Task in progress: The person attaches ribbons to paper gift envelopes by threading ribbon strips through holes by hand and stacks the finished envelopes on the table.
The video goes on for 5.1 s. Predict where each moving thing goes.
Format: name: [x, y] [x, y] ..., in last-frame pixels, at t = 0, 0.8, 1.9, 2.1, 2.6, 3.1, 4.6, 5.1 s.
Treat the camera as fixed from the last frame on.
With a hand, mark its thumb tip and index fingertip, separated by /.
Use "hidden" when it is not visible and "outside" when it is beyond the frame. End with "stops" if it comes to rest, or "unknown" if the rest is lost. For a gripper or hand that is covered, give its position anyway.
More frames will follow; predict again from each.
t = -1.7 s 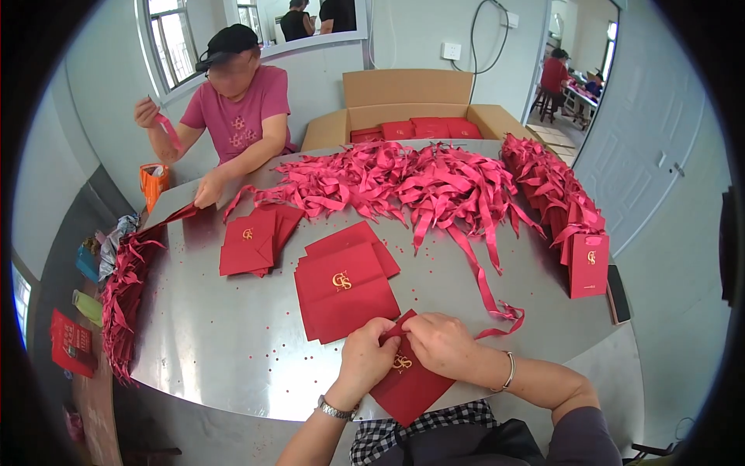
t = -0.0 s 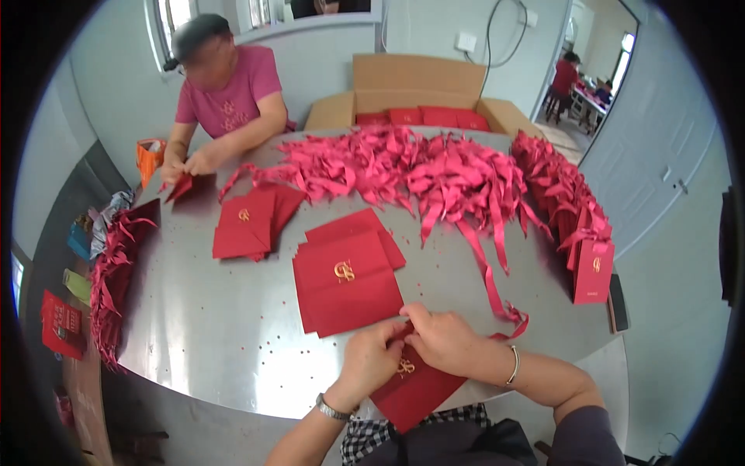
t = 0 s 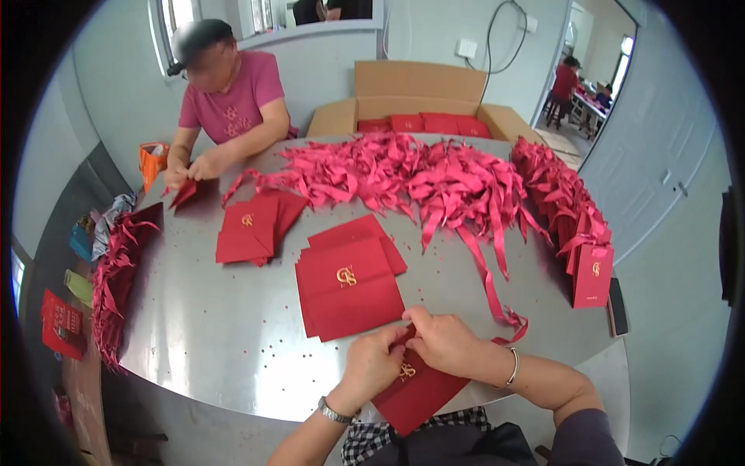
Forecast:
red paper gift bag with gold logo: [414, 384] [415, 390] [409, 371] [410, 376] [408, 375] [394, 384] stops
pink satin ribbon: [509, 338] [510, 338] [437, 331] [444, 348] [429, 358] [382, 334] [360, 331] [360, 335]
left hand: [401, 344]/[405, 330] [394, 346]/[398, 341] [361, 357]/[354, 357] [366, 358]/[357, 358] [361, 361]/[357, 355] [358, 366]/[358, 361] [349, 363]/[352, 354] [352, 367]/[353, 359]
right hand: [410, 333]/[413, 324] [411, 355]/[417, 338] [483, 343]/[484, 320] [498, 374]/[492, 355] [471, 379]/[457, 378] [390, 370]/[394, 367] [377, 362]/[378, 357] [374, 364]/[382, 364]

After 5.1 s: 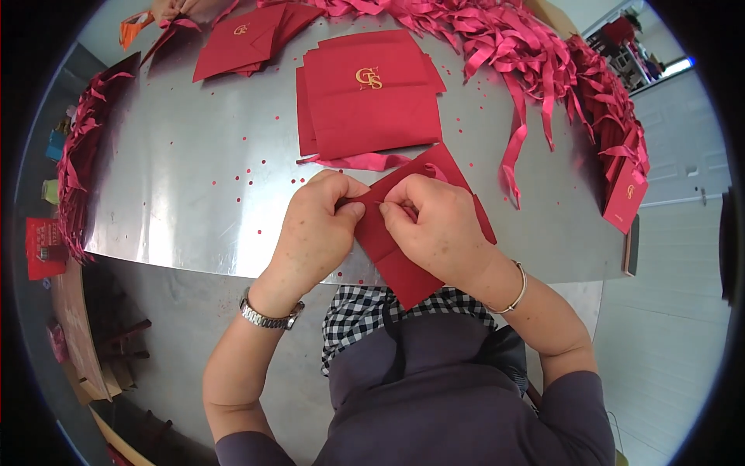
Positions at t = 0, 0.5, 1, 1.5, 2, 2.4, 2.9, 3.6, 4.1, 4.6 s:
red paper gift bag with gold logo: [410, 231] [434, 201] [432, 215] [428, 232] [439, 229] [417, 202] [417, 210] [418, 202] [421, 209] [405, 233]
pink satin ribbon: [375, 162] [365, 153] [364, 161] [399, 165] [419, 178] [424, 169] [414, 187] [351, 166] [381, 167] [381, 145]
left hand: [356, 209]/[358, 198] [355, 202]/[358, 194] [357, 206]/[355, 198] [374, 184]/[377, 183] [377, 215]/[378, 213] [345, 194]/[354, 186] [348, 202]/[352, 200] [256, 160]/[251, 142] [376, 181]/[367, 169] [342, 187]/[362, 169]
right hand: [388, 206]/[399, 207] [381, 212]/[385, 206] [375, 206]/[379, 202] [385, 207]/[393, 192] [384, 227]/[391, 215] [433, 226]/[434, 196] [439, 206]/[449, 185] [420, 240]/[415, 223] [448, 246]/[443, 230] [517, 199]/[519, 193]

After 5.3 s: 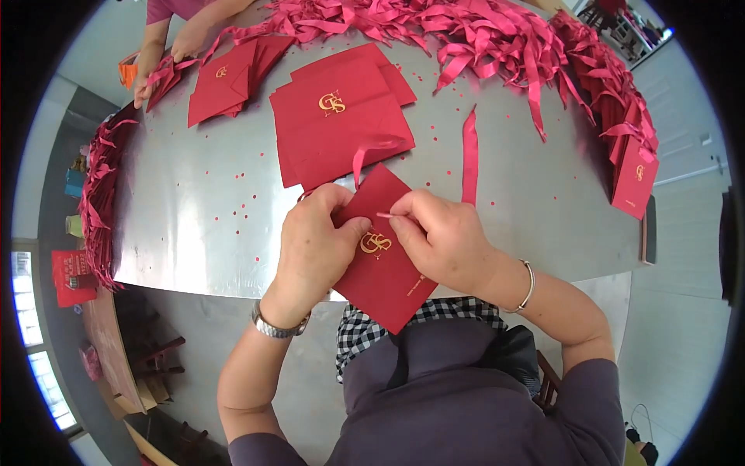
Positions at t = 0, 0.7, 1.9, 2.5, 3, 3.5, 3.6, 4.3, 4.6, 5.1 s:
red paper gift bag with gold logo: [384, 254] [384, 255] [385, 260] [383, 266] [386, 258] [391, 252] [392, 252] [390, 283] [389, 286] [384, 280]
pink satin ribbon: [363, 154] [366, 155] [365, 167] [345, 187] [340, 194] [347, 186] [348, 185] [357, 196] stops
pink satin ribbon: [470, 169] [469, 174] [473, 167] [454, 189] [411, 213] [442, 227] [411, 249] [396, 213] [401, 209] [391, 205]
left hand: [360, 219]/[350, 207] [365, 213]/[366, 198] [355, 208]/[368, 191] [290, 204]/[293, 197] [336, 261]/[321, 248] [330, 254]/[322, 242] [331, 257]/[324, 247] [339, 264]/[332, 255] [338, 262]/[332, 255] [331, 259]/[329, 248]
right hand: [396, 221]/[402, 216] [389, 207]/[395, 206] [374, 207]/[380, 183] [373, 232]/[366, 180] [442, 230]/[418, 181] [510, 322]/[489, 259] [464, 296]/[452, 281] [364, 265]/[384, 271] [364, 262]/[385, 266] [359, 258]/[384, 261]

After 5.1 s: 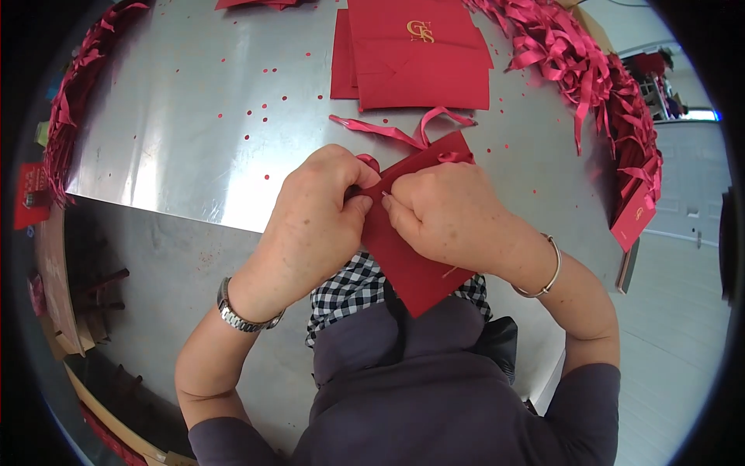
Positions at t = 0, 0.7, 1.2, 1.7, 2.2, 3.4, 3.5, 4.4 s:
red paper gift bag with gold logo: [419, 239] [433, 217] [443, 210] [434, 194] [429, 195] [436, 196] [467, 198] [629, 217]
pink satin ribbon: [410, 135] [411, 132] [394, 131] [388, 113] [397, 107] [387, 111] [389, 144] hidden
pink satin ribbon: [452, 158] [460, 150] [472, 152] [477, 199] [422, 166] [446, 174] [488, 175] [645, 204]
left hand: [361, 200]/[364, 186] [360, 173]/[378, 174] [351, 194]/[354, 189] [320, 174]/[329, 160] [343, 122]/[356, 110] [359, 227]/[357, 214] [389, 228]/[389, 204] [599, 179]/[600, 178]
right hand: [393, 207]/[418, 217] [388, 212]/[412, 210] [372, 220]/[405, 214] [431, 250]/[474, 161] [433, 252]/[453, 183] [406, 239]/[432, 197] [428, 243]/[460, 198] [593, 223]/[620, 221]

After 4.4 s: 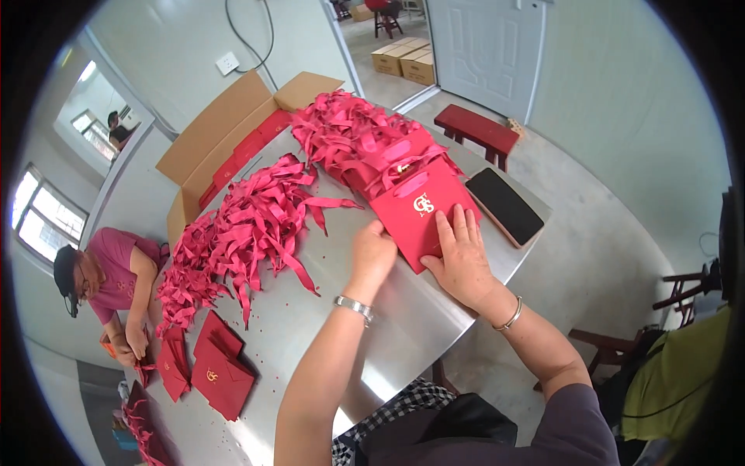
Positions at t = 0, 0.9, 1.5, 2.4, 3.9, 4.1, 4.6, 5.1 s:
red paper gift bag with gold logo: [426, 212] [396, 160] [392, 162] [386, 181] stops
pink satin ribbon: [410, 185] [383, 135] [380, 137] [371, 155] stops
red paper gift bag with gold logo: [222, 379] [222, 379] [222, 379] [239, 386] [278, 420] [278, 421] stops
pink satin ribbon: hidden hidden hidden [268, 300] [311, 381] [311, 382] [272, 398] [278, 398]
left hand: [384, 228]/[389, 219] [393, 241]/[391, 224] [393, 251]/[393, 235] [225, 382]/[211, 375] [270, 404]/[270, 396] [271, 405]/[270, 394] [263, 406]/[264, 397] [261, 398]/[270, 390]
right hand: [423, 260]/[441, 211] [395, 200]/[404, 155] [398, 195]/[407, 153] [290, 291]/[286, 288] [278, 395]/[279, 392] [278, 393]/[278, 391] [275, 402]/[268, 392] [281, 407]/[277, 391]

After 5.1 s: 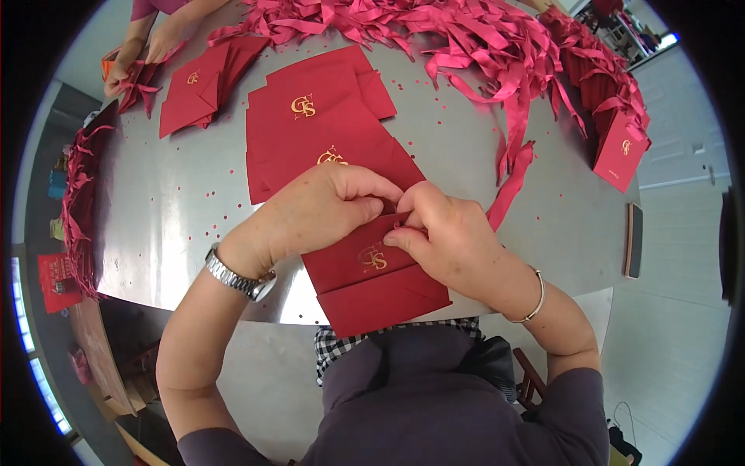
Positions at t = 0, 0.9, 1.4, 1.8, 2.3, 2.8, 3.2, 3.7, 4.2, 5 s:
red paper gift bag with gold logo: [372, 266] [375, 279] [384, 281] [392, 276] [377, 246] [382, 246] [375, 254] [373, 257] [366, 258] [369, 247]
pink satin ribbon: [398, 224] [384, 232] [355, 212] [385, 218] [443, 208] [441, 233] [395, 200] [400, 198] [396, 195] [387, 186]
left hand: [375, 207]/[397, 205] [338, 214]/[337, 213] [277, 196]/[275, 187] [334, 269]/[322, 259] [318, 226]/[308, 222] [318, 226]/[309, 217] [318, 239]/[316, 220] [313, 238]/[315, 226] [314, 238]/[316, 233] [312, 242]/[322, 231]
right hand: [388, 239]/[409, 213] [375, 248]/[374, 200] [391, 239]/[396, 215] [408, 231]/[403, 190] [527, 239]/[520, 210] [540, 370]/[527, 332] [352, 252]/[359, 249] [348, 242]/[356, 240] [345, 243]/[356, 244] [336, 249]/[353, 250]

